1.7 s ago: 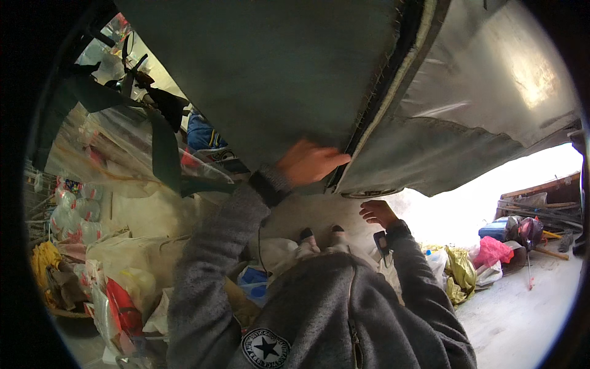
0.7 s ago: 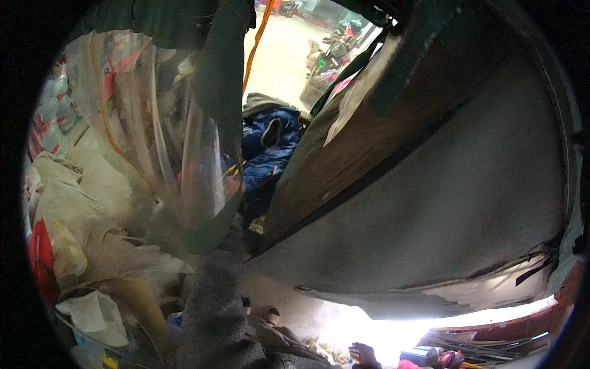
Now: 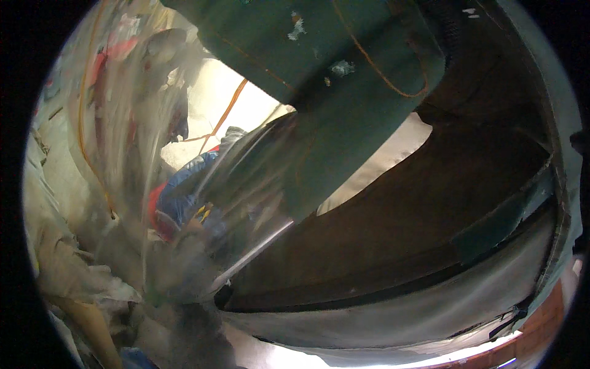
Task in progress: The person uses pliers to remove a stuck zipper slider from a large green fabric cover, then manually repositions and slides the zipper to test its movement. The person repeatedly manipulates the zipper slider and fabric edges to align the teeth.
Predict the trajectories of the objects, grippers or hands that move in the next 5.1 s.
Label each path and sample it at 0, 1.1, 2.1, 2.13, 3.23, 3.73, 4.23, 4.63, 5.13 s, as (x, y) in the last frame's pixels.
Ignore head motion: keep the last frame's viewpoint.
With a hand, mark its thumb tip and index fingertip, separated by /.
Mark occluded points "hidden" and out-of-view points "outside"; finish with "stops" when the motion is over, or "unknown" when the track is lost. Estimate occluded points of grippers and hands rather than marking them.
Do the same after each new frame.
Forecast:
yellow and black pliers: (202, 214) (203, 294) outside outside outside outside (347, 359) (346, 358) (341, 366)
large green fabric cover: (424, 249) (397, 293) (397, 293) (397, 293) (397, 293) (397, 293) (392, 299) (388, 300) (375, 317)
left hand: (226, 204)/(222, 202) (194, 289)/(193, 300) outside outside (354, 346)/(353, 344) (352, 345)/(350, 344) (357, 338)/(357, 336) (345, 346)/(349, 343) (345, 352)/(349, 350)
right hand: outside (318, 363)/(313, 363) outside outside/(339, 368) (346, 368)/outside (345, 365)/(339, 364) (346, 351)/(347, 338) (347, 350)/(349, 337) (348, 359)/(345, 353)

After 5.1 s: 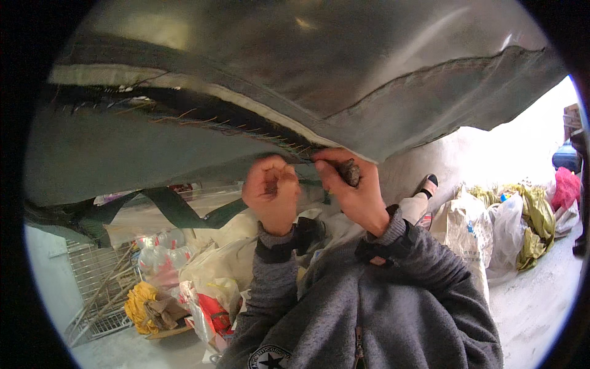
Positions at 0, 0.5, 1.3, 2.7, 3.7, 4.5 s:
yellow and black pliers: (348, 173) (347, 183) (351, 194) (394, 187) (389, 190) (381, 188)
large green fabric cover: (194, 143) (177, 126) (186, 148) (207, 123) (207, 115) (191, 143)
left hand: (284, 168)/(282, 164) (297, 171)/(292, 165) (313, 175)/(306, 151) (313, 127)/(303, 120) (303, 97)/(289, 86) (312, 143)/(303, 136)
right hand: (320, 166)/(316, 157) (319, 177)/(314, 158) (331, 192)/(321, 169) (376, 188)/(367, 175) (372, 192)/(364, 182) (364, 191)/(356, 184)

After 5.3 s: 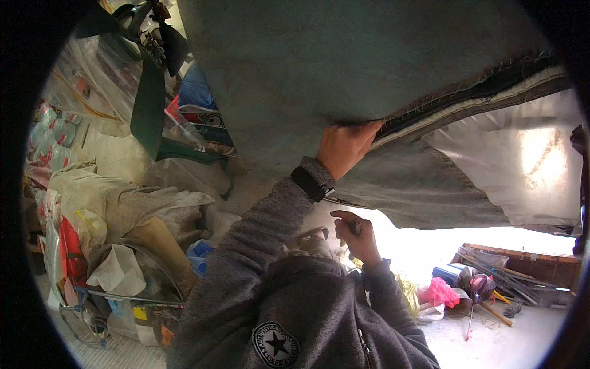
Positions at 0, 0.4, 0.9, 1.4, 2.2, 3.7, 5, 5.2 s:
yellow and black pliers: (353, 229) (355, 229) (348, 232) (348, 239) (345, 235) (341, 234) (367, 215) (363, 206)
large green fabric cover: (350, 74) (349, 74) (349, 85) (352, 68) (352, 72) (349, 77) (366, 67) (361, 65)
left hand: (374, 134)/(378, 123) (369, 141)/(374, 133) (362, 155)/(369, 142) (375, 142)/(379, 128) (370, 151)/(371, 145) (374, 158)/(379, 147) (345, 163)/(350, 155) (340, 161)/(344, 155)
right hand: (339, 223)/(332, 215) (340, 221)/(334, 214) (332, 226)/(326, 219) (334, 231)/(330, 224) (330, 228)/(325, 223) (327, 228)/(325, 223) (365, 191)/(361, 187) (364, 176)/(360, 169)

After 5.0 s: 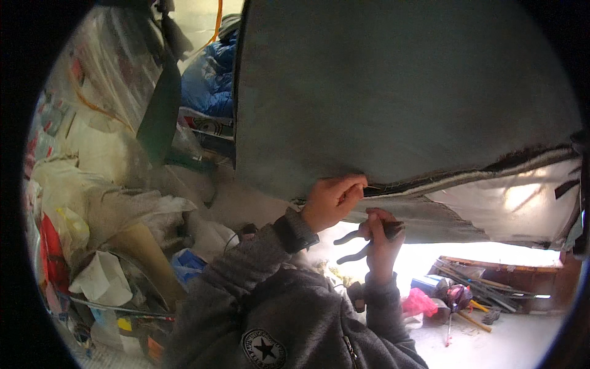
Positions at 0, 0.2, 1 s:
yellow and black pliers: (373, 236) (372, 229) (362, 220)
large green fabric cover: (387, 101) (383, 99) (364, 93)
left hand: (359, 189)/(363, 182) (354, 188)/(358, 182) (331, 197)/(334, 197)
right hand: (372, 215)/(368, 210) (375, 202)/(371, 195) (360, 203)/(357, 199)

